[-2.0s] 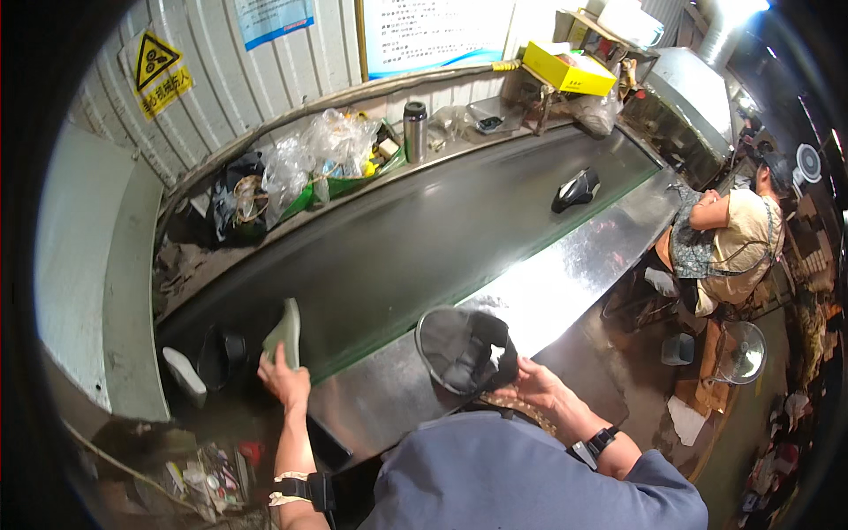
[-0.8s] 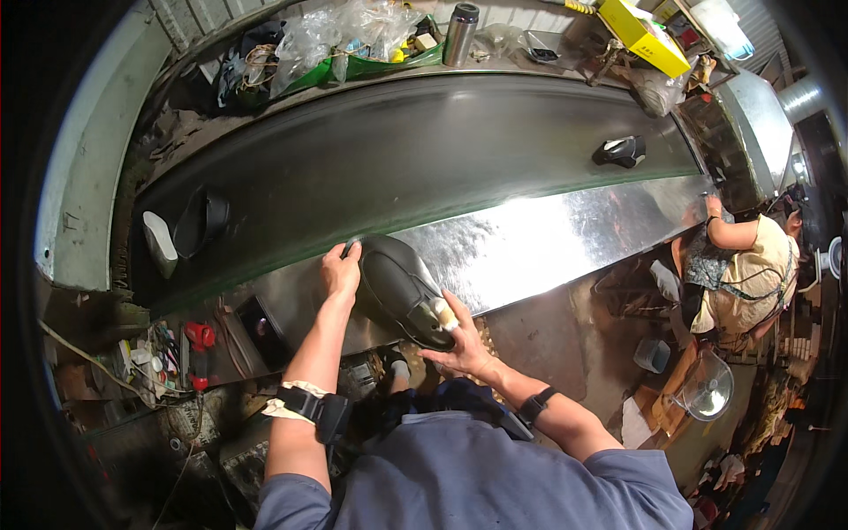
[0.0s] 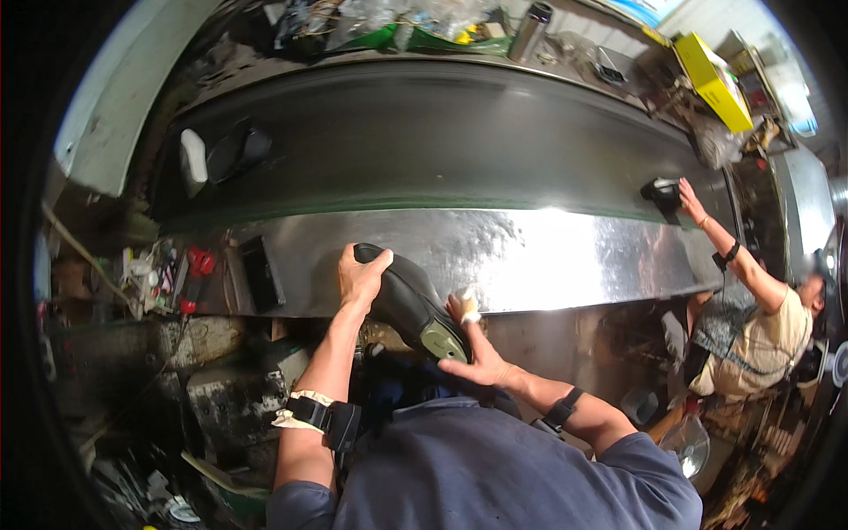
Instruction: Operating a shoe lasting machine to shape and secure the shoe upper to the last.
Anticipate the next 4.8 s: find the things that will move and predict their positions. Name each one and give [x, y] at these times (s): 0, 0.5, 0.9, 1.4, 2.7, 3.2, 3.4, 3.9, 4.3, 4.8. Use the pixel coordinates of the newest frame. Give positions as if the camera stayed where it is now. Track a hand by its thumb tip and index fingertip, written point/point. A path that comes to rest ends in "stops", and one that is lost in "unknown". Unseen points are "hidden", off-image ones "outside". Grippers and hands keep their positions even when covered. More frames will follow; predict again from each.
black leather shoe upper: [408, 299] [302, 388] [235, 522] [205, 513] [204, 492] stops
green shoe last: [441, 341] [353, 443] outside outside [232, 517] stops
left hand: [390, 253]/[372, 250] [245, 359]/[237, 358] outside outside/[212, 529] [214, 519]/[212, 511] [214, 522]/[207, 508] [214, 522]/[204, 507] [220, 519]/[212, 504] stops
right hand: [443, 357]/[453, 305] [306, 385]/[302, 357] [223, 517]/[223, 509] [200, 510]/[194, 502] [192, 488]/[183, 462] [192, 489]/[192, 475] [190, 492]/[190, 480] [196, 494]/[189, 478] stops

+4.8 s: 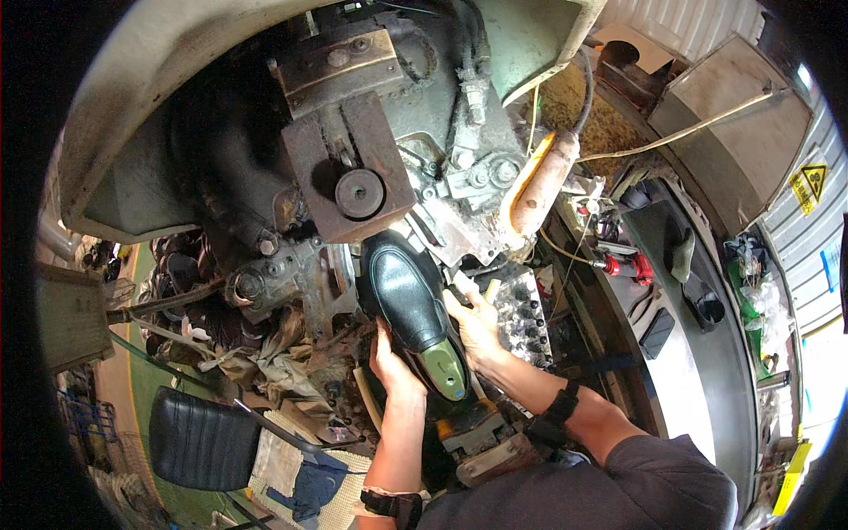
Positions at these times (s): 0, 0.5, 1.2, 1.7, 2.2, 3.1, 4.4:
black leather shoe upper: [407, 299] [406, 304] [397, 299] [397, 299] [397, 299] [401, 282] [394, 282]
green shoe last: [444, 368] [443, 369] [431, 365] [431, 365] [431, 365] [437, 348] [425, 337]
left hand: [378, 320]/[393, 309] [374, 318]/[398, 303] [351, 403]/[352, 402] [332, 436]/[335, 434] [348, 417]/[352, 416] [377, 323]/[400, 305] [455, 341]/[388, 310]
right hand: [447, 293]/[450, 276] [448, 286]/[444, 281] [524, 318]/[545, 299] [549, 347]/[564, 331] [540, 343]/[563, 323] [459, 293]/[446, 289] [496, 355]/[497, 340]

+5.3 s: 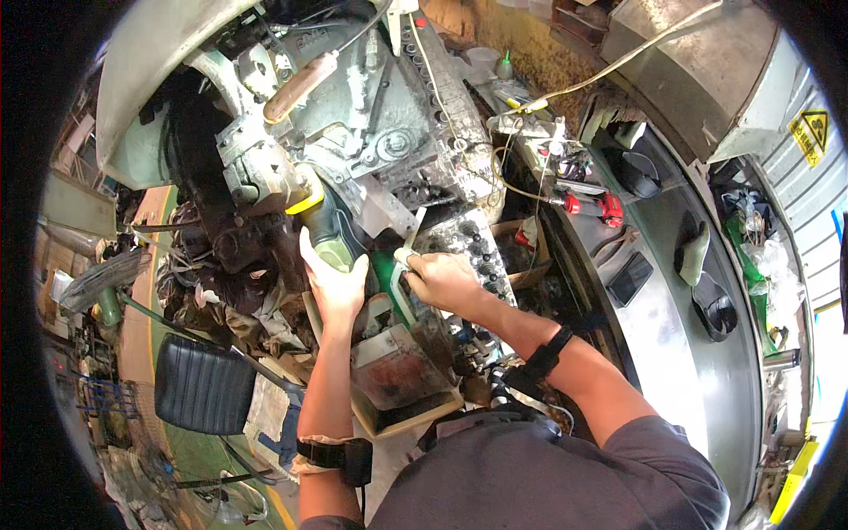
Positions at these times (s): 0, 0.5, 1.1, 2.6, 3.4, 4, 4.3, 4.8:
black leather shoe upper: [330, 223] [333, 218] [333, 217] [324, 213] [404, 333] [679, 450] [696, 496] [708, 495]
green shoe last: [337, 256] [337, 251] [339, 252] [347, 263] [470, 405] hidden hidden hidden
black leather shoe upper: [713, 306] [713, 306] [713, 306] [713, 306] [713, 306] [713, 306] [713, 306] [753, 351]
left hand: [363, 261]/[304, 229] [363, 255]/[302, 225] [358, 245]/[300, 225] [327, 241]/[316, 221] [408, 293]/[401, 253] [638, 374]/[644, 360] [664, 382]/[668, 380] [666, 380]/[667, 377]
right hand: [411, 274]/[413, 266] [412, 268]/[410, 257] [414, 267]/[409, 251] [338, 290]/[351, 223] [452, 422]/[493, 355] [681, 476]/[671, 467] [692, 513]/[694, 525] [726, 365]/[732, 388]

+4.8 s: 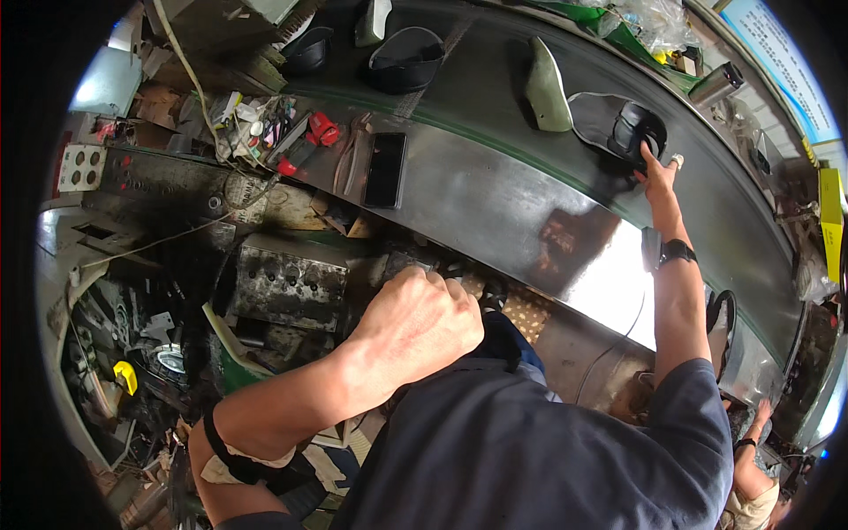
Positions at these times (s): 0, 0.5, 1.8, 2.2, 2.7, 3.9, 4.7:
black leather shoe upper: [619, 129] [618, 225] [538, 257] [552, 234] [546, 262] [209, 416] [176, 383]
green shoe last: [549, 87] [549, 87] [539, 308] [533, 286] [531, 314] [258, 438] [209, 398]
left hand: [439, 311]/[432, 309] [526, 174]/[513, 153] [535, 181]/[544, 201] [553, 176]/[542, 174] [547, 219]/[523, 199] [166, 395]/[179, 383] [195, 392]/[194, 376]
right hand: [637, 142]/[674, 158] [651, 305]/[648, 289] [537, 337]/[543, 327] [508, 302]/[554, 289] [517, 326]/[552, 299] [220, 392]/[227, 387] [193, 360]/[192, 339]

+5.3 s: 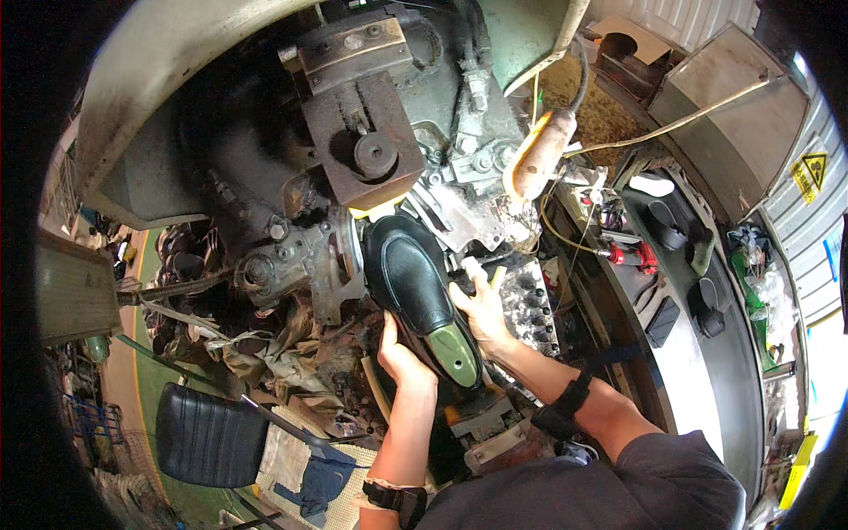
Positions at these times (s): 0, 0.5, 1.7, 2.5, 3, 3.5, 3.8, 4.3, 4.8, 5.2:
black leather shoe upper: [409, 281] [414, 281] [417, 285] [417, 285] [417, 285] [427, 295] [432, 297] [442, 301] [453, 305] [470, 310]
green shoe last: [452, 354] [456, 349] [457, 349] [457, 349] [457, 349] [446, 331] [447, 332] [449, 333] [451, 334] [468, 359]
left hand: [385, 313]/[402, 297] [382, 310]/[398, 299] [348, 416]/[354, 414] [397, 435]/[394, 433] [367, 396]/[353, 387] [461, 320]/[392, 296] [461, 320]/[392, 297] unknown
right hand: [448, 289]/[461, 259] [451, 279]/[468, 258] [530, 318]/[551, 293] [585, 346]/[595, 335] [549, 296]/[545, 285] [506, 323]/[509, 309] [507, 322]/[509, 311] stops

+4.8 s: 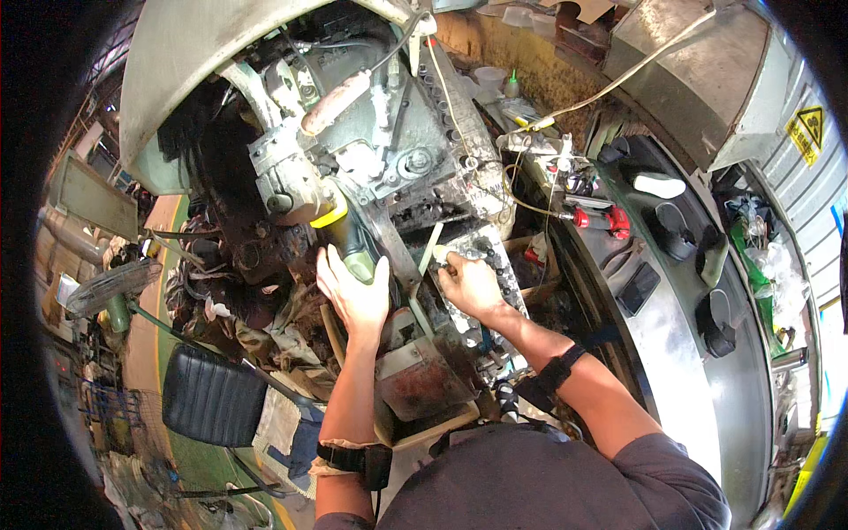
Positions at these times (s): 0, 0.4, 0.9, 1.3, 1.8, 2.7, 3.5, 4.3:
black leather shoe upper: [348, 235] [354, 235] [352, 239] [342, 240] [339, 246] [514, 360] [737, 491] [737, 491]
green shoe last: [362, 268] [374, 289] [378, 297] [374, 301] [362, 278] hidden hidden hidden
black leather shoe upper: [717, 322] [717, 322] [717, 322] [717, 322] [717, 322] [717, 322] [717, 322] [727, 423]
left hand: [380, 262]/[327, 245] [368, 248]/[338, 226] [371, 249]/[345, 226] [370, 246]/[345, 225] [340, 287]/[340, 273] [523, 399]/[535, 338] [589, 367]/[587, 355] [699, 334]/[697, 315]
right hand: [442, 271]/[449, 268] [441, 269]/[447, 267] [445, 268]/[451, 265] [443, 268]/[453, 265] [366, 299]/[374, 240] [520, 392]/[540, 328] [725, 445]/[732, 452] [674, 468]/[673, 469]

